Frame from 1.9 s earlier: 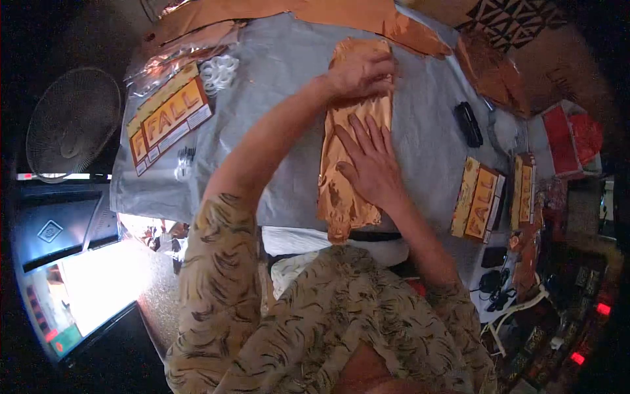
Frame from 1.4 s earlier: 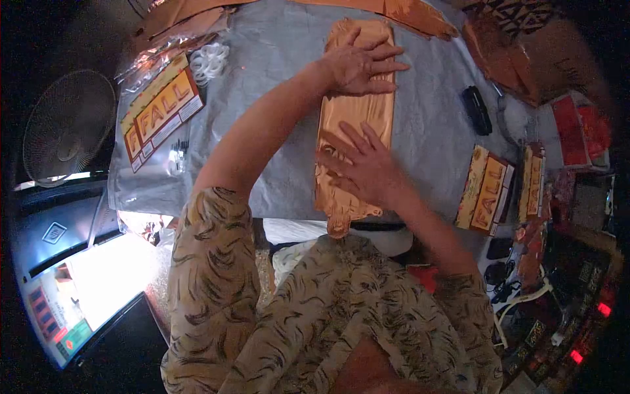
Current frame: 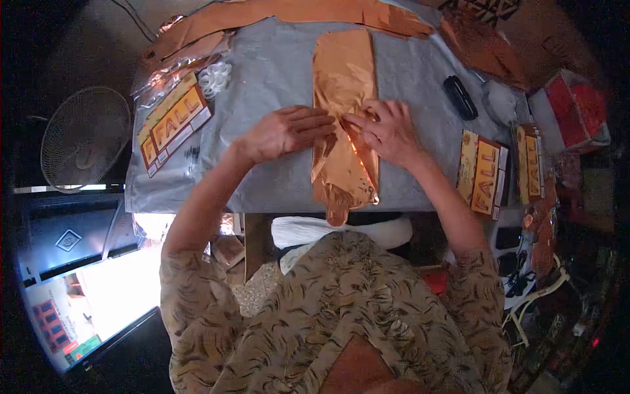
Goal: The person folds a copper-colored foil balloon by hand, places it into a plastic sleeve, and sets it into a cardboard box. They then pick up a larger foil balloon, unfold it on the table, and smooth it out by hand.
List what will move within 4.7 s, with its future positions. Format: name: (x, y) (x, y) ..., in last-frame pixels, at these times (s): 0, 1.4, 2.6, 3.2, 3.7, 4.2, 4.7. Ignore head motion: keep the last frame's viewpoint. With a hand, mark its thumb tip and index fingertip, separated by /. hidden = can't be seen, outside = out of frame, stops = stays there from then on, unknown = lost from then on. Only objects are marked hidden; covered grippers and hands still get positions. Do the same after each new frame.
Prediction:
copper foil balloon: (345, 123) (342, 74) (345, 88) (347, 90) (349, 91) (349, 89) (348, 83)
left hand: (307, 145)/(332, 126) (327, 88)/(321, 100) (324, 118)/(317, 113) (324, 117)/(315, 118) stops
right hand: (368, 132)/(350, 116) (371, 112)/(375, 111) (375, 114)/(382, 114) (375, 110)/(382, 112) (375, 122)/(384, 120) (376, 120)/(386, 127) (331, 94)/(352, 68)

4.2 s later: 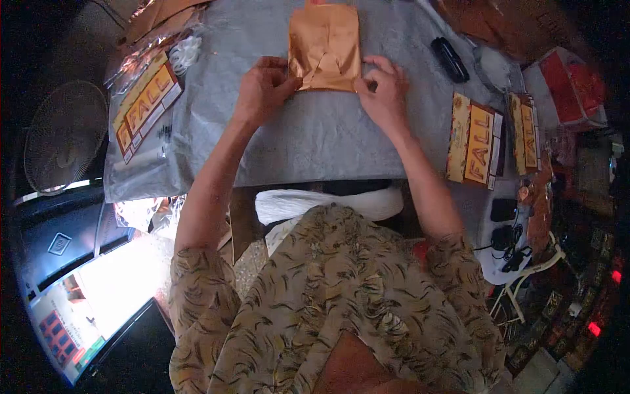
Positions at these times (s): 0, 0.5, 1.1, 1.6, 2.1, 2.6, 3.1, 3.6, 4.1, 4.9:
copper foil balloon: (325, 49) (324, 42) (320, 44) (324, 42) (332, 51) (326, 30) (349, 95) (337, 97) stops
left hand: (296, 82)/(288, 86) (298, 81)/(290, 82) (292, 84)/(286, 77) (306, 86)/(310, 50) unknown
right hand: (356, 80)/(367, 87) (305, 55)/(327, 27) (316, 51)/(348, 29) (320, 51)/(343, 26) (361, 13)/(375, 1) (342, 10)/(348, 13) (399, 113)/(385, 101) (339, 81)/(355, 48) (337, 79)/(350, 48) (335, 80)/(346, 49)

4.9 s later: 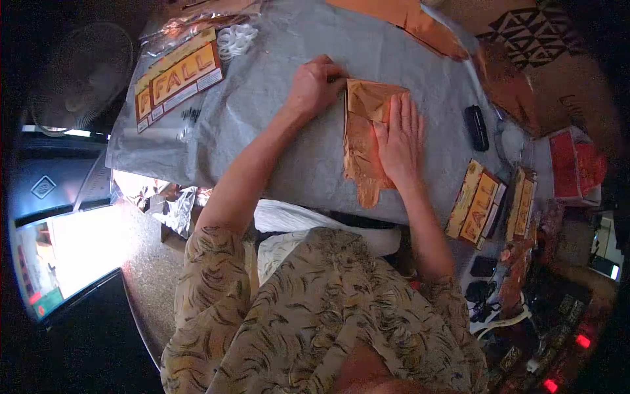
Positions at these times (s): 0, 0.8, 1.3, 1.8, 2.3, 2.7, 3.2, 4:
left hand: (344, 82)/(345, 74) (364, 123)/(373, 90) unknown
right hand: (378, 123)/(397, 96) (394, 121)/(403, 97) (379, 119)/(393, 92) (370, 120)/(381, 93) (369, 121)/(376, 93) (370, 121)/(378, 95) (370, 120)/(379, 95) (418, 146)/(398, 133)

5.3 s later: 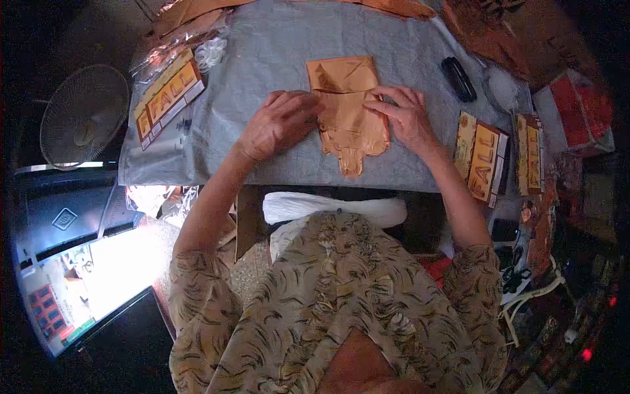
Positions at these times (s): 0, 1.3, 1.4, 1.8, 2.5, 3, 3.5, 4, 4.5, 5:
copper foil balloon: (348, 110) (350, 95) (348, 96) (347, 90) (347, 82) (347, 98) (346, 86) stops
left hand: (312, 125)/(318, 112) (317, 121)/(322, 109) (314, 126)/(320, 110) (321, 122)/(323, 109) (318, 112)/(316, 107) (310, 125)/(319, 107) (320, 120)/(320, 111) (322, 113)/(317, 108) stops
right hand: (389, 113)/(369, 103) (387, 110)/(382, 98) (386, 110)/(382, 99) (386, 109)/(381, 98) (383, 109)/(384, 93) (385, 111)/(380, 103) (386, 110)/(386, 102) stops

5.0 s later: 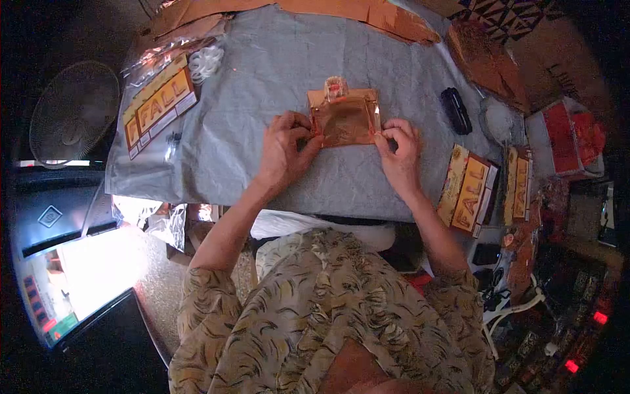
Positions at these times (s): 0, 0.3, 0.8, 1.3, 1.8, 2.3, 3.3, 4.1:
copper foil balloon: (345, 116) (344, 116) (344, 119) (342, 120) (339, 118) (336, 113) hidden (332, 114)
left hand: (318, 141)/(310, 136) (317, 139)/(310, 140) (315, 137)/(308, 135) (316, 138)/(308, 135) (341, 150)/(344, 113) (331, 137)/(334, 105) (315, 136)/(310, 104) (307, 390)/outside
right hand: (377, 136)/(385, 138) (379, 135)/(385, 138) (377, 139)/(385, 134) (336, 154)/(350, 113) (339, 154)/(346, 115) (349, 129)/(356, 95) unknown

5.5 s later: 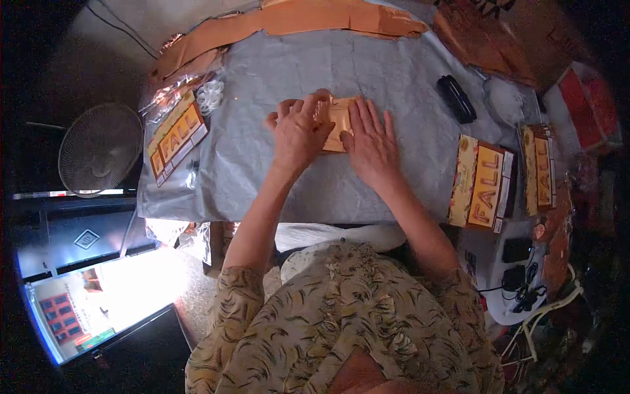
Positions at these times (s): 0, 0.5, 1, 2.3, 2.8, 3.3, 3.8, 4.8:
copper foil balloon: (335, 124) (337, 125) (331, 126) (333, 127) (330, 126) (330, 126) (324, 128) (325, 153)
left hand: (328, 125)/(323, 99) (333, 126)/(330, 113) (331, 120)/(320, 116) (318, 140)/(314, 111) (322, 139)/(317, 110) (321, 138)/(316, 110) (310, 158)/(310, 129) (305, 151)/(315, 142)
right hand: (346, 132)/(356, 103) (346, 134)/(356, 102) (345, 134)/(356, 104) (334, 140)/(330, 116) (346, 127)/(342, 102) (346, 140)/(341, 117) (336, 157)/(331, 131) (341, 154)/(335, 147)

